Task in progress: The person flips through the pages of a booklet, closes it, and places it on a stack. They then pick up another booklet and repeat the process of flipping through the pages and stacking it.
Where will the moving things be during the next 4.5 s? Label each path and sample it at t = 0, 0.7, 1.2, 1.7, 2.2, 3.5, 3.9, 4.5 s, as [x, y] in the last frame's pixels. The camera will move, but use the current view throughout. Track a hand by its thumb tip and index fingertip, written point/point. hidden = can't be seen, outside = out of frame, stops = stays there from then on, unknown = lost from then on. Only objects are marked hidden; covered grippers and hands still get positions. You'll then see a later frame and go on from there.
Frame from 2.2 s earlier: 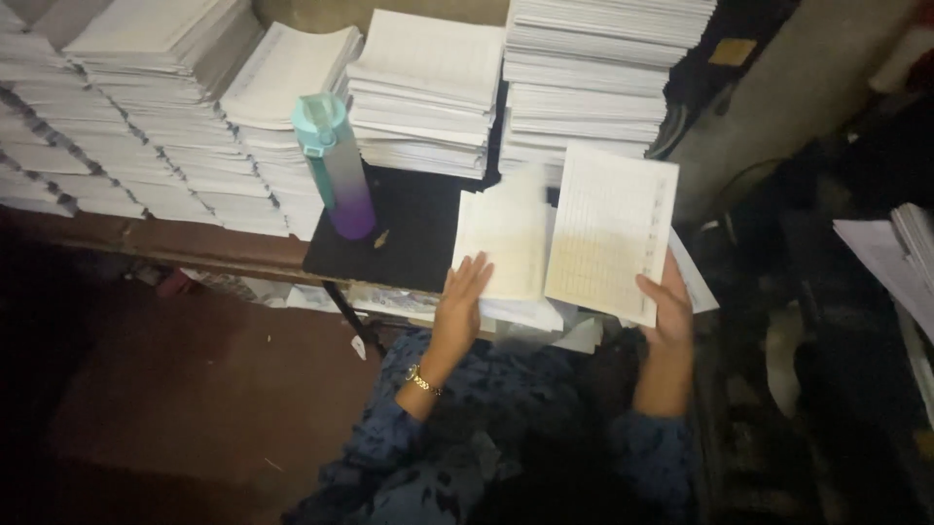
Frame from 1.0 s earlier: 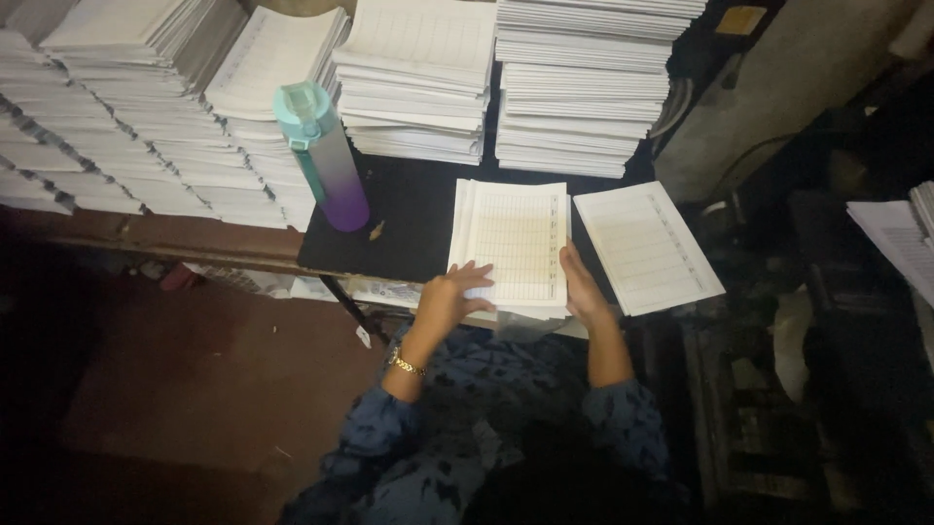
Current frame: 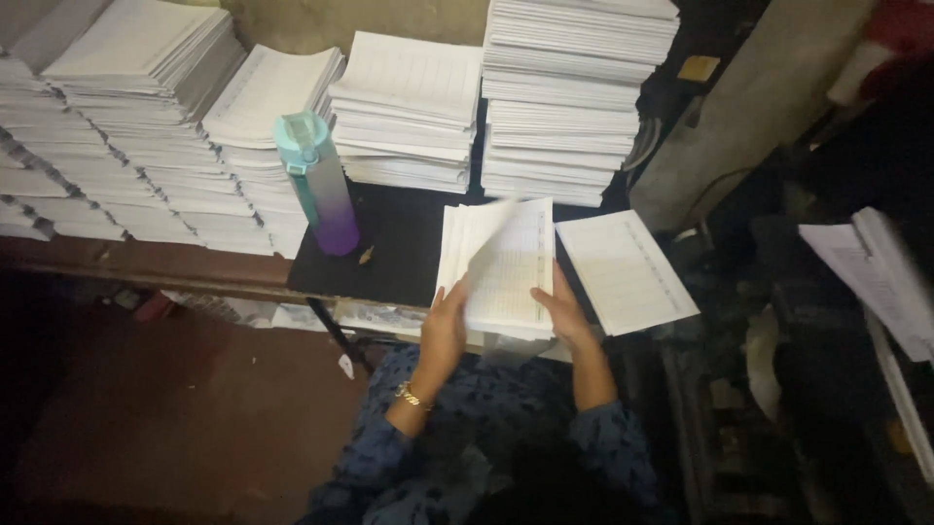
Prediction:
booklet of folded printed sheets: [509, 265] [516, 260] [506, 270] [505, 268] [593, 245] [507, 264] [592, 240] [509, 268]
left hand: [462, 304]/[469, 284] [499, 338]/[455, 260] [485, 331]/[484, 310] [468, 316]/[478, 290] [486, 337]/[485, 298] [450, 303]/[450, 290] [476, 325]/[484, 296] [485, 328]/[482, 301]
right hand: [526, 292]/[546, 255] [538, 282]/[566, 250] [536, 285]/[545, 260] [525, 295]/[548, 259] [617, 281]/[644, 241] [529, 291]/[552, 257] [605, 277]/[636, 237] [527, 295]/[550, 258]

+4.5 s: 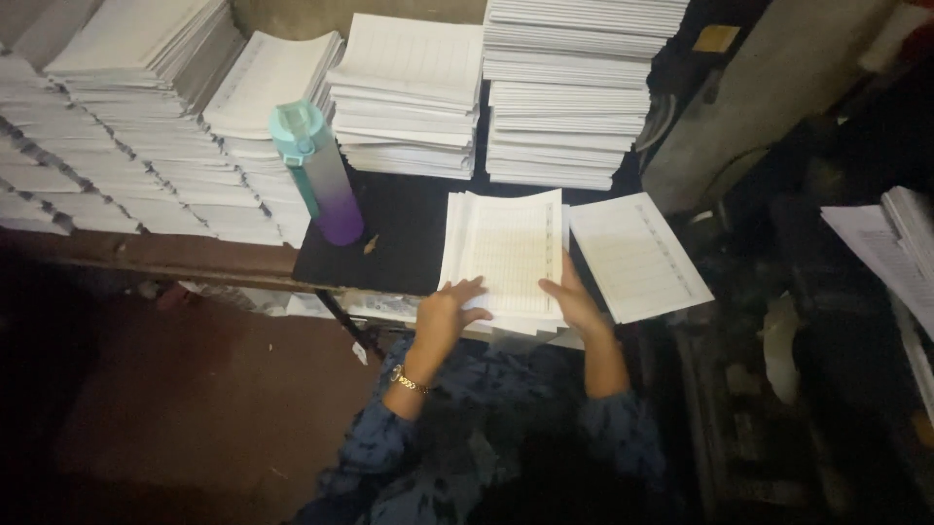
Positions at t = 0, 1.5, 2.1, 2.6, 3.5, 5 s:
left hand: [491, 317]/[488, 290] [497, 324]/[487, 279] [486, 303]/[487, 295] [469, 296]/[475, 283] [490, 325]/[490, 288] [476, 300]/[485, 274]
right hand: [534, 283]/[557, 245] [530, 281]/[555, 239] [577, 258]/[546, 237] [535, 280]/[559, 242] [533, 284]/[558, 246] [545, 278]/[558, 244]

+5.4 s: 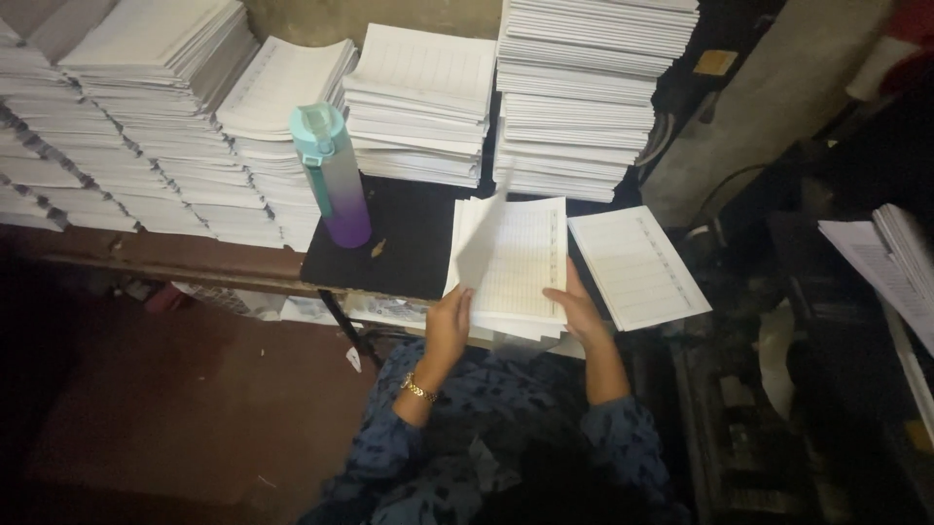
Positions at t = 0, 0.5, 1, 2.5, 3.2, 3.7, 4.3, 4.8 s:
booklet of folded printed sheets: [518, 261] [621, 232] [518, 260] [519, 257] [581, 232] [520, 255] [530, 254] [542, 242]
left hand: [471, 294]/[472, 283] [485, 310]/[500, 279] [497, 328]/[497, 296] [489, 300]/[468, 265] [512, 346]/[497, 275] [499, 322]/[496, 286] [463, 298]/[467, 265] [514, 323]/[482, 262]
right hand: [539, 293]/[563, 251] [633, 280]/[675, 224] [537, 292]/[561, 251] [558, 268]/[555, 244] [605, 273]/[634, 233] [538, 282]/[560, 244] [550, 279]/[572, 243] [566, 274]/[595, 241]

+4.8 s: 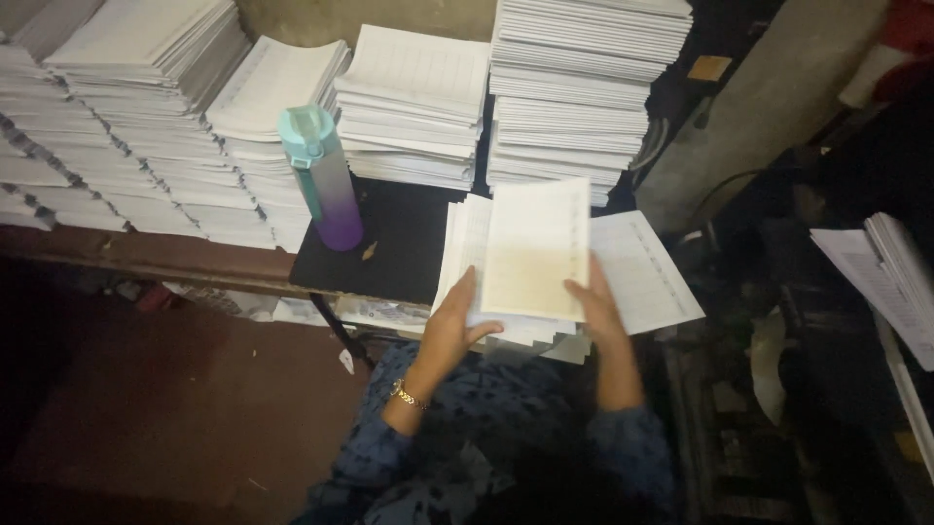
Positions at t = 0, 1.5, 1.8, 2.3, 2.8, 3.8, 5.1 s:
booklet of folded printed sheets: [536, 249] [526, 257] [524, 259] [617, 240] [517, 259] [520, 255] [519, 263]
left hand: [506, 332]/[475, 269] [451, 286]/[447, 279] [457, 287]/[430, 271] [475, 309]/[493, 280] [498, 327]/[493, 290] [445, 287]/[441, 282] [498, 326]/[500, 286]
right hand: [559, 282]/[588, 249] [562, 275]/[561, 250] [553, 283]/[561, 253] [635, 285]/[660, 247] [536, 292]/[555, 255] [543, 286]/[561, 255] [545, 286]/[558, 259]

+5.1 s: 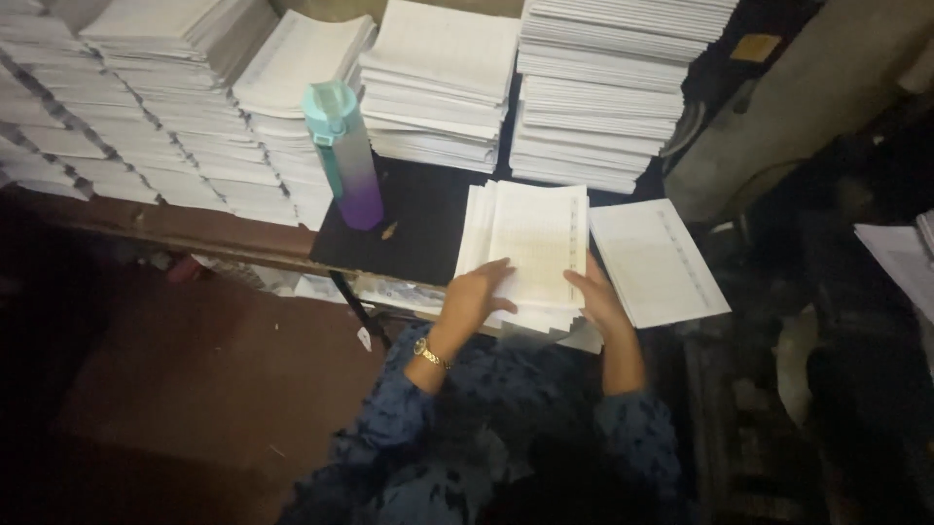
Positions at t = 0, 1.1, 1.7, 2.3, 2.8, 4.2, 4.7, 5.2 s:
booklet of folded printed sheets: [537, 246] [683, 208] [706, 212] [537, 244] [544, 239] [552, 249] hidden hidden
stack of folded printed sheets: [517, 260] [517, 260] [517, 260] [517, 260] [517, 260] [517, 260] [527, 252] [543, 250]
left hand: [514, 309]/[518, 269] [491, 290]/[489, 286] [502, 286]/[494, 285] [512, 315]/[507, 278] [509, 291]/[513, 281] [477, 300]/[499, 274] [503, 235]/[457, 213] [501, 250]/[494, 212]
right hand: [563, 272]/[578, 244] [674, 268]/[707, 232] [694, 274]/[729, 239] [551, 269]/[576, 241] [590, 254]/[576, 247] [577, 295]/[606, 266] [538, 291]/[563, 264] [560, 298]/[591, 282]

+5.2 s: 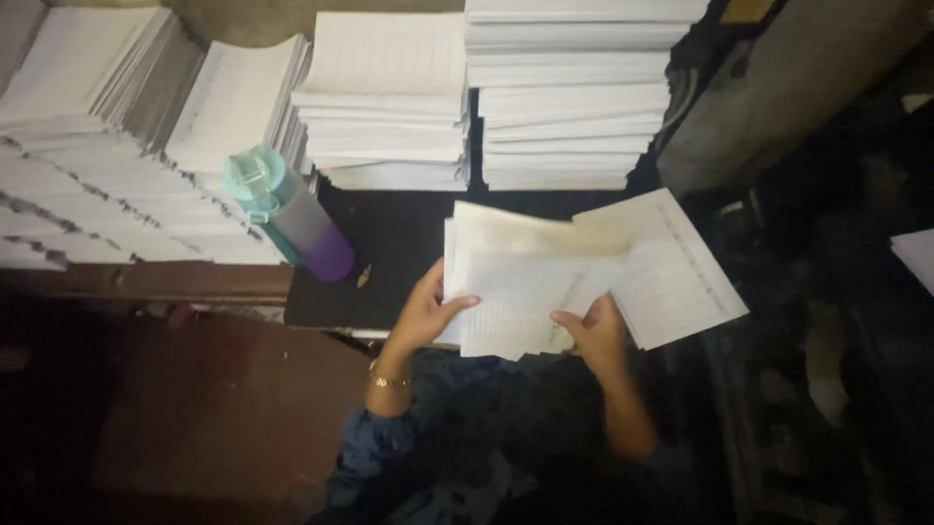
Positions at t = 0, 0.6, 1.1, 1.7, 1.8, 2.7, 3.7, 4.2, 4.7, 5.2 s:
stack of folded printed sheets: [528, 283] [505, 240] [507, 240] [509, 244] [514, 243] [515, 237] [504, 249] [513, 243] [515, 260] [520, 298]
left hand: [479, 297]/[466, 253] [480, 288]/[415, 199] [476, 300]/[423, 203] [479, 324]/[430, 206] [486, 323]/[436, 206] [497, 318]/[440, 210] [393, 326]/[424, 203] [491, 346]/[427, 224] [484, 299]/[470, 272] [489, 335]/[485, 337]
right hand: [557, 319]/[589, 294] [539, 279]/[567, 236] [550, 271]/[573, 237] [554, 273]/[591, 235] [554, 280]/[583, 245] [547, 272]/[566, 243] [548, 275]/[560, 244] [550, 276]/[562, 248] [541, 277]/[550, 262] [536, 303]/[550, 282]

